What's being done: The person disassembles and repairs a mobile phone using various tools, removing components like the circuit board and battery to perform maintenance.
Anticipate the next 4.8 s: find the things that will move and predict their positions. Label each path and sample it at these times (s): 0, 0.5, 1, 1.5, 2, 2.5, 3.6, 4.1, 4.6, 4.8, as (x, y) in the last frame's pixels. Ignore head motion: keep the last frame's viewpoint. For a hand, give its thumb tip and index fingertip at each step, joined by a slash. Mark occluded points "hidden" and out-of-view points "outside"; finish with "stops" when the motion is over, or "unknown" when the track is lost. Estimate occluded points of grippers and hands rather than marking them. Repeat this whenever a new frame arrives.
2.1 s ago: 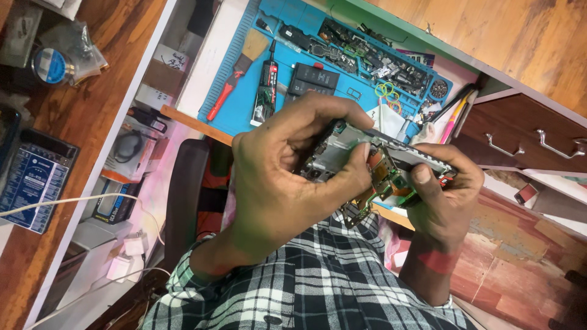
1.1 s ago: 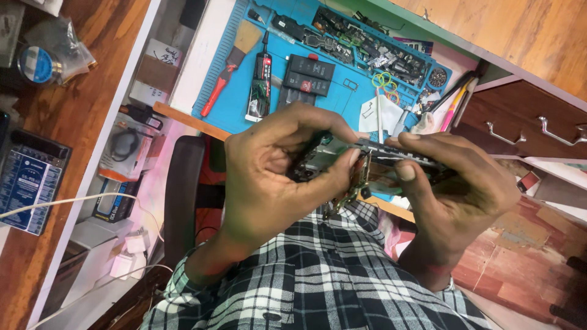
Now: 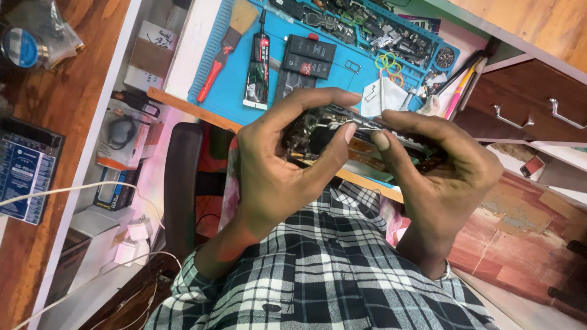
opened smartphone chassis: (364, 145) (357, 143) (350, 141) (347, 137) (364, 146) (351, 146) (339, 134) (342, 164) (337, 154) (338, 157)
phone main circuit board: (316, 136) (314, 132) (316, 123) (313, 122) (313, 165) (300, 149) (316, 105) (335, 127) (337, 119) (339, 120)
left hand: (347, 135)/(347, 102) (349, 127)/(340, 106) (345, 119)/(343, 91) (343, 119)/(338, 104) (355, 153)/(350, 142) (341, 138)/(333, 124) (316, 110)/(317, 74) (333, 121)/(336, 82) (310, 129)/(324, 94) (308, 129)/(327, 95)
right hand: (382, 134)/(399, 117) (368, 128)/(381, 115) (358, 125)/(363, 112) (355, 128)/(358, 117) (375, 142)/(411, 141) (363, 137)/(372, 116) (366, 136)/(366, 119) (353, 125)/(347, 103) (349, 125)/(366, 89) (350, 126)/(370, 94)

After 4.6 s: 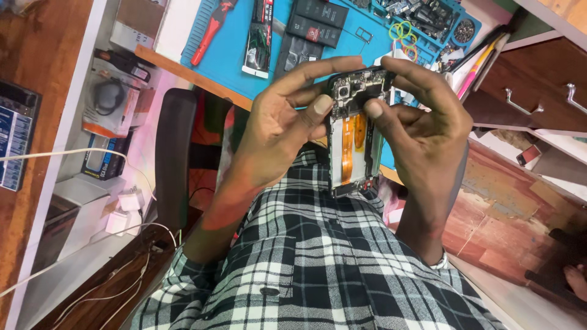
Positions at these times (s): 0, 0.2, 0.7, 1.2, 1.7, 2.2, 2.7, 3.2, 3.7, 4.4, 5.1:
opened smartphone chassis: (355, 133) (355, 135) (355, 139) (354, 136) (326, 149) (329, 144) (328, 161) (332, 164) (328, 161) (330, 168) (329, 214)
phone main circuit board: (358, 93) (360, 94) (364, 112) (358, 102) (321, 106) (331, 101) (341, 113) (345, 117) (341, 115) (352, 121) (374, 190)
metal tweezers: (393, 51) (393, 51) (393, 51) (393, 51) (393, 51) (393, 51) (393, 51) (413, 65) (433, 79) (424, 114) (382, 152)
left hand: (329, 103)/(346, 64) (327, 102)/(350, 65) (334, 124)/(348, 86) (329, 116)/(339, 72) (331, 115)/(316, 83) (351, 141)/(334, 79) (345, 152)/(341, 88) (349, 153)/(351, 91) (344, 150)/(344, 84) (358, 162)/(365, 92) (363, 219)/(392, 174)
right hand: (370, 101)/(393, 61) (370, 103)/(395, 67) (373, 106)/(401, 83) (367, 104)/(393, 70) (327, 102)/(336, 70) (393, 81)/(404, 89) (412, 81)/(415, 82) (393, 53)/(401, 44) (473, 60)/(479, 52) (413, 115)/(417, 108) (441, 171)/(408, 151)

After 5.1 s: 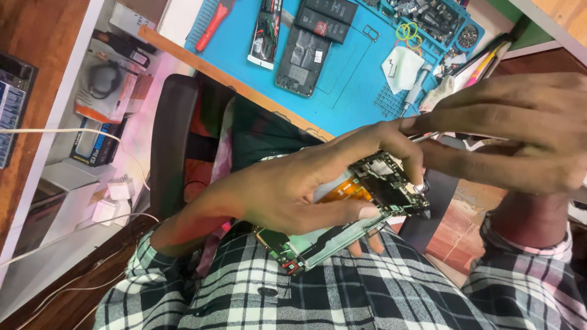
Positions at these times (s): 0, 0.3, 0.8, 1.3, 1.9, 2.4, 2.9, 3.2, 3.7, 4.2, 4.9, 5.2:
opened smartphone chassis: (341, 209) (341, 218) (340, 209) (336, 206) (336, 211) (335, 210) (338, 207) (340, 208) (340, 208) (337, 210) (338, 197) (341, 165)
phone main circuit board: (390, 186) (393, 191) (390, 178) (387, 175) (388, 183) (389, 186) (391, 182) (393, 183) (393, 184) (389, 187) (385, 170) (374, 131)
metal tweezers: (449, 138) (457, 144) (433, 131) (420, 125) (418, 131) (415, 136) (410, 138) (415, 139) (443, 136) (438, 141) (469, 110) (424, 122)
left hand: (376, 216)/(409, 171) (391, 224)/(422, 177) (387, 212)/(411, 164) (379, 211)/(406, 160) (391, 214)/(419, 164) (384, 200)/(405, 147) (380, 202)/(396, 143) (381, 205)/(396, 148) (381, 207)/(398, 153) (384, 209)/(396, 156) (377, 186)/(398, 117) (381, 146)/(389, 103)
right hand: (454, 172)/(422, 150) (442, 167)/(423, 153) (442, 163)/(422, 144) (440, 156)/(424, 134) (442, 163)/(430, 146) (435, 155)/(425, 145) (446, 144)/(445, 131) (445, 147)/(439, 137) (454, 158)/(430, 144) (459, 169)/(423, 146) (465, 114)/(465, 89) (420, 127)/(416, 113)

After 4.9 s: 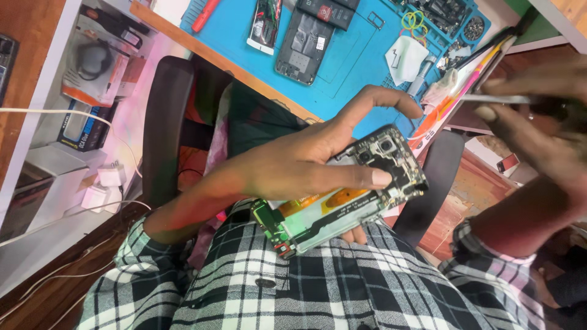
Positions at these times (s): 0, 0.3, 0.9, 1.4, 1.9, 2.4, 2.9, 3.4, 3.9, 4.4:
opened smartphone chassis: (341, 192) (345, 158) (344, 143) (348, 140) (372, 122) (395, 163) (397, 176) (395, 177) (391, 174) (395, 152)
phone main circuit board: (391, 165) (380, 124) (370, 101) (368, 94) (376, 116) (397, 174) (394, 208) (393, 210) (398, 201) (397, 179)
metal tweezers: (500, 99) (436, 114) (420, 92) (429, 99) (436, 133) (459, 192) (458, 215) (457, 217) (459, 204) (451, 196)
left hand: (383, 181)/(406, 110) (387, 139)/(397, 94) (380, 120)/(380, 78) (387, 134)/(369, 69) (386, 144)/(374, 81) (380, 158)/(415, 134) (405, 180)/(426, 144) (396, 179)/(418, 143) (397, 171)/(419, 141) (382, 150)/(405, 118)
right hand: (473, 109)/(474, 84) (425, 122)/(420, 107) (401, 109)/(401, 93) (401, 96)/(415, 73) (416, 124)/(428, 114) (450, 144)/(450, 164) (405, 195)/(446, 186) (409, 186)/(448, 184) (388, 234)/(443, 180) (399, 168)/(439, 155)

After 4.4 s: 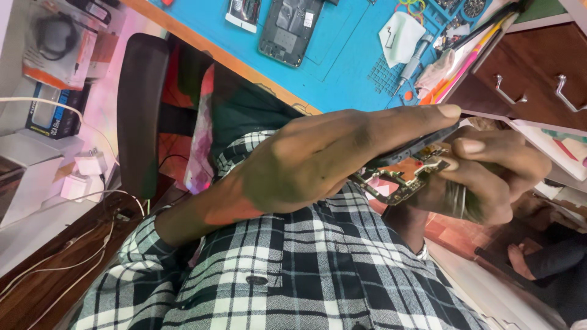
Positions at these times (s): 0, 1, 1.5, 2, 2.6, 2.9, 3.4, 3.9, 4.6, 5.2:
opened smartphone chassis: (404, 154) (360, 123) (367, 122) (372, 131) (360, 135) stops
phone main circuit board: (402, 179) (375, 88) (369, 141) (376, 143) (362, 147) (359, 148) (359, 148) stops
metal tweezers: (460, 199) (445, 124) (416, 203) (420, 206) (513, 104) (502, 97) (505, 101) (508, 101) (506, 115) (505, 128)
left hand: (388, 150)/(419, 119) (377, 125)/(361, 24) (395, 152)/(382, 65) (400, 152)/(407, 107) (384, 158)/(375, 145) (368, 150)/(358, 140) (368, 154)/(351, 144) (350, 156)/(358, 140) (364, 164)/(355, 143) (372, 158)/(360, 144)
right hand: (404, 167)/(448, 154) (418, 91)/(435, 95) (402, 184)/(421, 169) (409, 197)/(430, 170) (513, 94)/(561, 73) (479, 99)/(500, 95) (466, 92)/(493, 91) (460, 80)/(493, 77) (475, 109)/(494, 107) (459, 102)/(459, 108)

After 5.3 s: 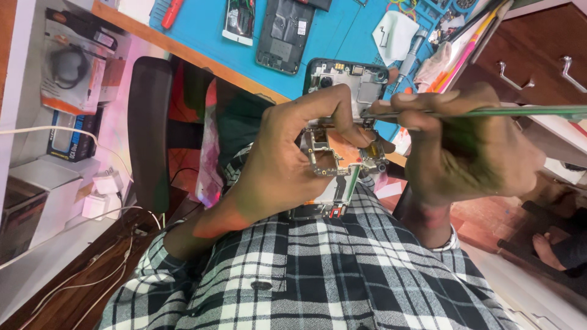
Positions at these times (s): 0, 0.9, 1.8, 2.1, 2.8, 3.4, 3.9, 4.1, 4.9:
metal tweezers: (486, 113) (486, 144) (441, 203) (413, 211) (467, 109) (468, 128) (461, 103) (461, 102) (468, 110)
left hand: (363, 153)/(345, 142) (347, 159)/(339, 146) (351, 167)/(331, 148) (348, 162)/(333, 143) (342, 157)/(328, 139) (350, 151)/(326, 140) (347, 151)/(328, 138) (337, 155)/(326, 140) (347, 155)/(329, 144)
right hand: (428, 101)/(431, 104) (467, 124)/(489, 121) (384, 181)/(421, 175) (364, 171)/(401, 178) (436, 109)/(469, 97) (416, 101)/(435, 101) (419, 91)/(431, 95) (428, 94)/(445, 100) (416, 90)/(415, 98)

